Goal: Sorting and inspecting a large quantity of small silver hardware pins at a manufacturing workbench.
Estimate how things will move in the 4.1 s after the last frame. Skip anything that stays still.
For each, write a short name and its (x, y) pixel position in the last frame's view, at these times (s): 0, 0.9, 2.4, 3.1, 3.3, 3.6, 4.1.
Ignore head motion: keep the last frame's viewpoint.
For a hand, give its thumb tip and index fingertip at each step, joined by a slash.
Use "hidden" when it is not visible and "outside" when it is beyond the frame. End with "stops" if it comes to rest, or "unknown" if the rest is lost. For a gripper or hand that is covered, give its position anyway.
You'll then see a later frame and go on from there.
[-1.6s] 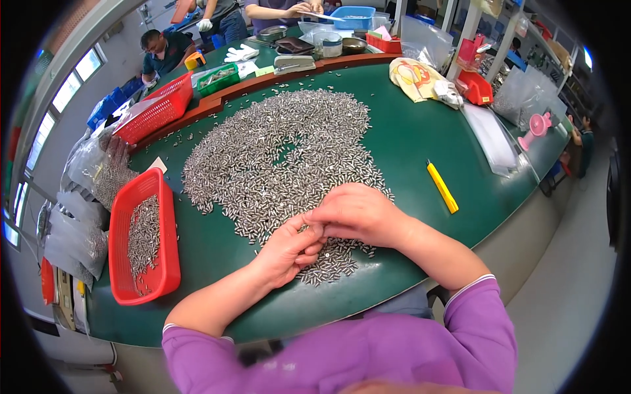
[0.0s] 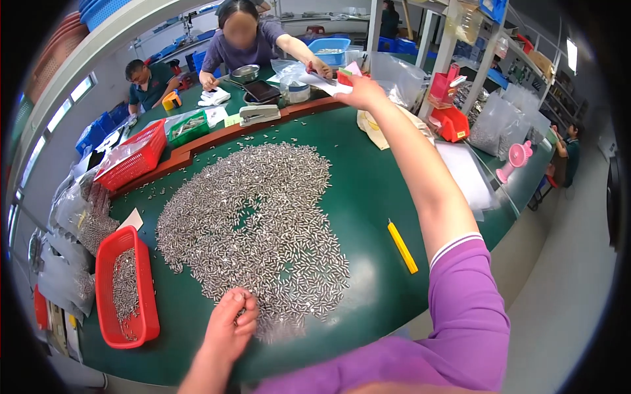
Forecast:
white insole-shaped sheet: (325, 82) hidden (409, 193) (409, 193) (413, 195) (416, 196) (409, 189)
red-handled scissors: hidden hidden (508, 240) (461, 255) (434, 232) (425, 238) (420, 242)
handful of silver pins: (243, 300) (230, 303) (233, 296) (412, 294) (430, 289) (434, 299) (424, 301)
left hand: (240, 294)/(244, 295) (225, 297)/(231, 298) (227, 282)/(236, 283) (410, 283)/(415, 289) (429, 282)/(430, 290) (434, 293)/(433, 303) (426, 300)/(422, 309)
right hand: (339, 98)/(353, 82) (358, 94)/(360, 95) (516, 236)/(508, 226) (456, 256)/(455, 240) (427, 232)/(427, 215) (422, 240)/(430, 225) (418, 237)/(423, 217)

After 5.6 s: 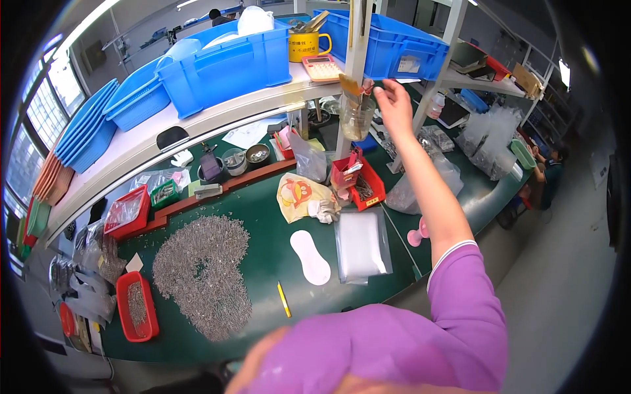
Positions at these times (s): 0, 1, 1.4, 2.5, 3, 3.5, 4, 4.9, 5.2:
white insole-shaped sheet: (310, 257) (331, 265) (336, 267) hidden hidden hidden hidden hidden hidden
handful of silver pins: hidden (302, 312) (308, 291) (300, 313) (303, 319) (287, 324) (236, 332) (224, 325) (219, 328)
left hand: (286, 330)/(297, 327) (306, 308)/(308, 313) (311, 287)/(313, 291) (302, 309)/(304, 312) (305, 315)/(307, 318) (287, 322)/(289, 326) (235, 328)/(238, 330) (220, 319)/(224, 322) (217, 321)/(221, 326)
right hand: (376, 92)/(384, 84) (335, 296)/(332, 281) (349, 260)/(347, 243) (357, 273)/(347, 262) (370, 287)/(372, 283) (366, 285)/(370, 278) (316, 302)/(316, 297) (229, 183)/(238, 156) (226, 164)/(232, 148)

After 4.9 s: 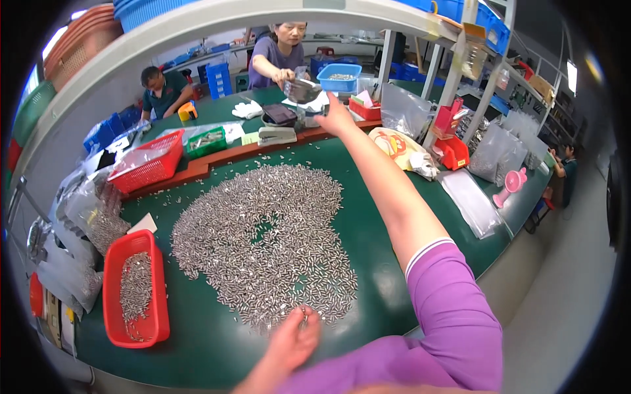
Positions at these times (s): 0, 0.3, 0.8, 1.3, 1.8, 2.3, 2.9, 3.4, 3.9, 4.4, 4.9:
shiny steel bowl: (302, 91) (306, 90) (375, 135) (479, 149) (461, 129) (463, 153) (337, 125) (320, 105) (317, 111) (284, 119) (235, 139)
handful of silver pins: (305, 318) (300, 323) (281, 322) (275, 319) (277, 318) (278, 317) (263, 290) (265, 290) (265, 291) (264, 291) (271, 291)
left hand: (296, 309)/(305, 313) (295, 312)/(304, 320) (269, 311)/(277, 314) (261, 308)/(270, 311) (261, 307)/(267, 311) (266, 306)/(274, 308) (257, 278)/(264, 281) (257, 278)/(264, 282) (257, 281)/(265, 284) (256, 281)/(263, 284) (264, 282)/(271, 285)
right hand: (312, 120)/(327, 93) (305, 105)/(313, 90) (383, 154)/(390, 148) (481, 159)/(483, 154) (460, 137)/(462, 137) (466, 178)/(473, 173) (343, 148)/(353, 140) (316, 117)/(324, 114) (317, 126)/(323, 121) (284, 131)/(289, 128) (238, 149)/(241, 143)

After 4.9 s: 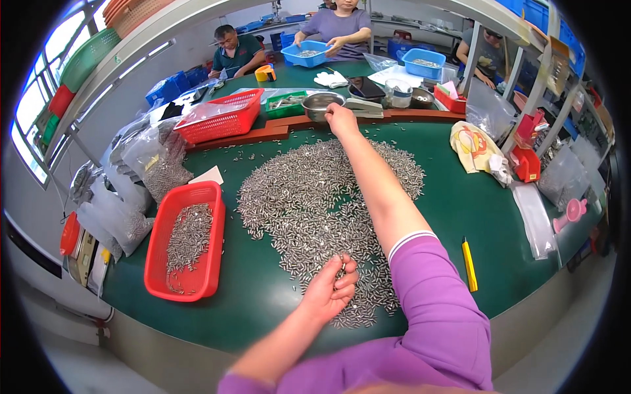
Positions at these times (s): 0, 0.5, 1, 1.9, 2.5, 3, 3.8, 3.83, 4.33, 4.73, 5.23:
shiny steel bowl: (322, 106) (321, 104) (429, 98) stops
handful of silver pins: (342, 267) (338, 268) (322, 251) (347, 292) (269, 261) hidden hidden hidden hidden hidden hidden
left hand: (337, 256)/(344, 260) (332, 256)/(340, 260) (314, 238)/(323, 244) (339, 281)/(349, 287) (260, 246)/(267, 248) (177, 209)/(186, 208) (269, 240)/(258, 227) (269, 240)/(258, 226) (267, 240)/(256, 228) (268, 239)/(255, 227) (272, 236)/(258, 225)
right hand: (325, 116)/(328, 111) (327, 124)/(334, 101) (396, 226)/(387, 197) (436, 251)/(438, 235) (434, 254)/(434, 239) (430, 256)/(430, 242) (443, 236)/(445, 227) (443, 236)/(445, 227) (447, 239)/(448, 232) (444, 238)/(445, 231) (450, 237)/(450, 231)

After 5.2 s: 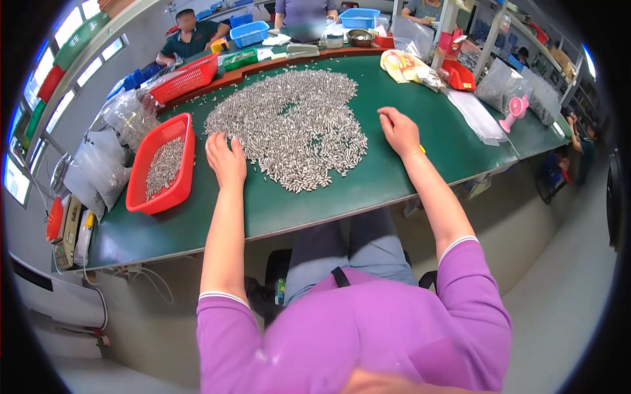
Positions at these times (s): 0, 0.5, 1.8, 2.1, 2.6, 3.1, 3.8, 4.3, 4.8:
left hand: (235, 140)/(223, 133) (250, 143)/(237, 130) (296, 130)/(303, 129) (290, 130)/(294, 134) (286, 131)/(293, 135) (293, 133)/(294, 136) (296, 136)/(300, 137) (288, 132)/(297, 136) (294, 135)/(300, 136)
right hand: (383, 116)/(383, 113) (347, 127)/(345, 119) (301, 124)/(291, 112) (305, 129)/(287, 110) (310, 126)/(308, 121) (307, 131)/(301, 120) (303, 131)/(301, 127) (315, 137)/(311, 131) (302, 133)/(299, 128)

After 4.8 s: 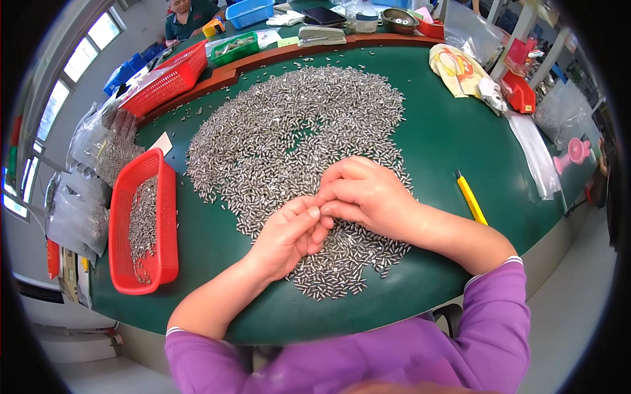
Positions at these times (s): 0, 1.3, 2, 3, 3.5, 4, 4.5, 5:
clear zip bag with white contents: hidden hidden hidden (82, 297) (82, 297) (82, 297) (73, 270) (40, 241)
left hand: (316, 208)/(324, 205) (313, 205)/(324, 213) (314, 212)/(319, 207) (123, 290)/(128, 285) (128, 282)/(131, 277) (158, 274)/(156, 265) (158, 280)/(161, 270) (148, 279)/(151, 274)
right hand: (329, 207)/(324, 199) (338, 205)/(335, 196) (322, 208)/(313, 201) (483, 234)/(501, 208) (186, 335)/(144, 326) (97, 320)/(89, 308) (66, 264)/(64, 260) (23, 226)/(23, 219)

